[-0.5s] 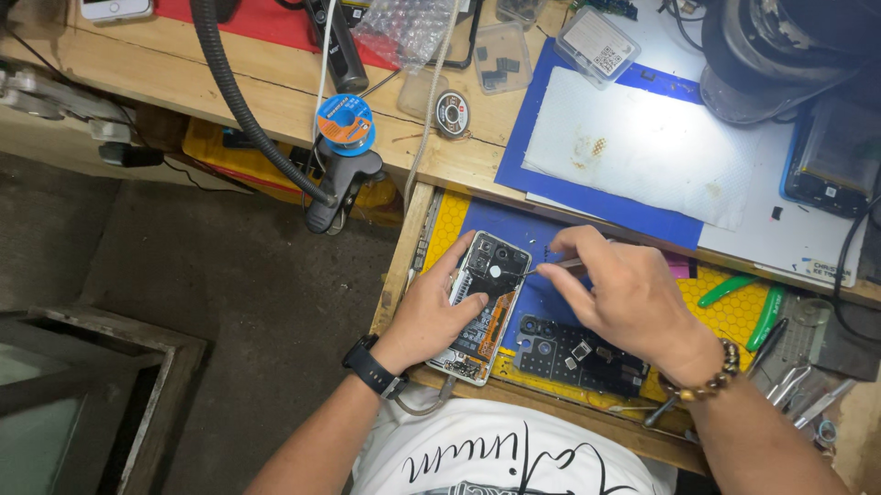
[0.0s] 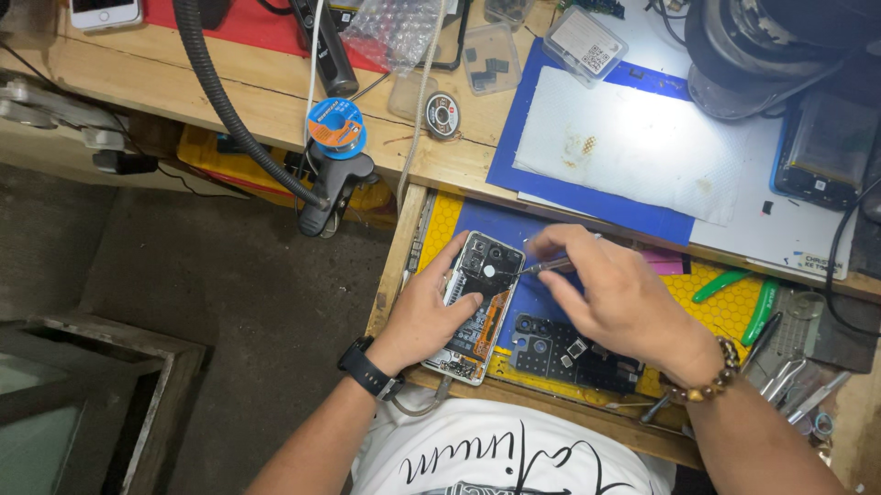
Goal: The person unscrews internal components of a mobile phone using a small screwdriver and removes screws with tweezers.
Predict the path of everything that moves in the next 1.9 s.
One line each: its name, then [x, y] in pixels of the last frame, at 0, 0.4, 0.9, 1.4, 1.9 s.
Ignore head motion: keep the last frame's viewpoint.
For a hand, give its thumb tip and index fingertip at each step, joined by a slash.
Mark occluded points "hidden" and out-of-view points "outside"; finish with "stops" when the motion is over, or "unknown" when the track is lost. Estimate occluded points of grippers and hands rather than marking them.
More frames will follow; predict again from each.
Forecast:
opened smartphone with exposed internals: [474, 308] [473, 307] [474, 308] [473, 300] [485, 271]
small silver screwdriver with red cap: [566, 263] [564, 260] [564, 264] [677, 286] [650, 333]
left hand: [479, 300]/[467, 232] [479, 297]/[466, 232] [480, 300]/[468, 233] [480, 289]/[477, 240] [485, 265]/[485, 205]
right hand: [539, 275]/[544, 247] [535, 276]/[540, 243] [533, 279]/[541, 246] [676, 291]/[691, 276] [642, 337]/[656, 337]

